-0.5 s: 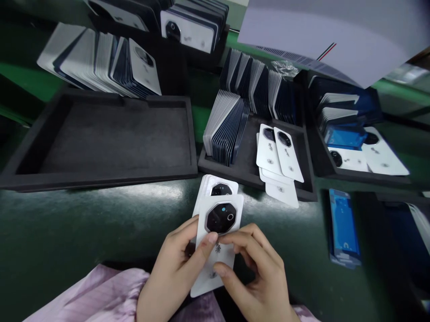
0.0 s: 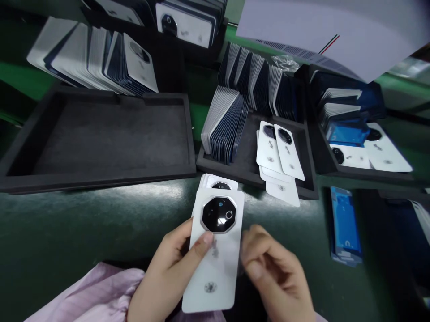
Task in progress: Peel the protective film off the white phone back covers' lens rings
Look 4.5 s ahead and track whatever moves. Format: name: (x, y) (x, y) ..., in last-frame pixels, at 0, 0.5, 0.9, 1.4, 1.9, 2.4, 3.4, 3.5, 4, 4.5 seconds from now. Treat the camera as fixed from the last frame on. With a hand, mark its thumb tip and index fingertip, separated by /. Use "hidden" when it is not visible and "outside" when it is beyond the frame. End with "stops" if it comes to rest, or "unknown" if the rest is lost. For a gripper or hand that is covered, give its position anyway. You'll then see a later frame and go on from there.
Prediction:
white phone back cover with octagonal lens ring: (214, 250) (223, 264) (226, 269) (226, 266) (230, 268) (234, 270) (238, 272) (239, 275) (237, 276) (227, 267)
small clear protective film: (242, 250) (273, 229) hidden hidden hidden hidden hidden hidden hidden hidden
left hand: (218, 233)/(224, 238) (223, 247)/(228, 241) (225, 253)/(233, 245) (223, 249)/(236, 242) (229, 252)/(244, 245) (228, 254)/(235, 234) (224, 257)/(241, 237) (223, 261)/(243, 239) (228, 283)/(249, 243) (219, 240)/(190, 282)
right hand: (247, 252)/(246, 266) (286, 224)/(300, 218) (263, 246)/(250, 238) (256, 255)/(241, 239) (250, 244)/(247, 249) (258, 247)/(246, 234) (258, 244)/(246, 233) (258, 244)/(245, 232) (258, 245)/(248, 234) (251, 249)/(240, 240)

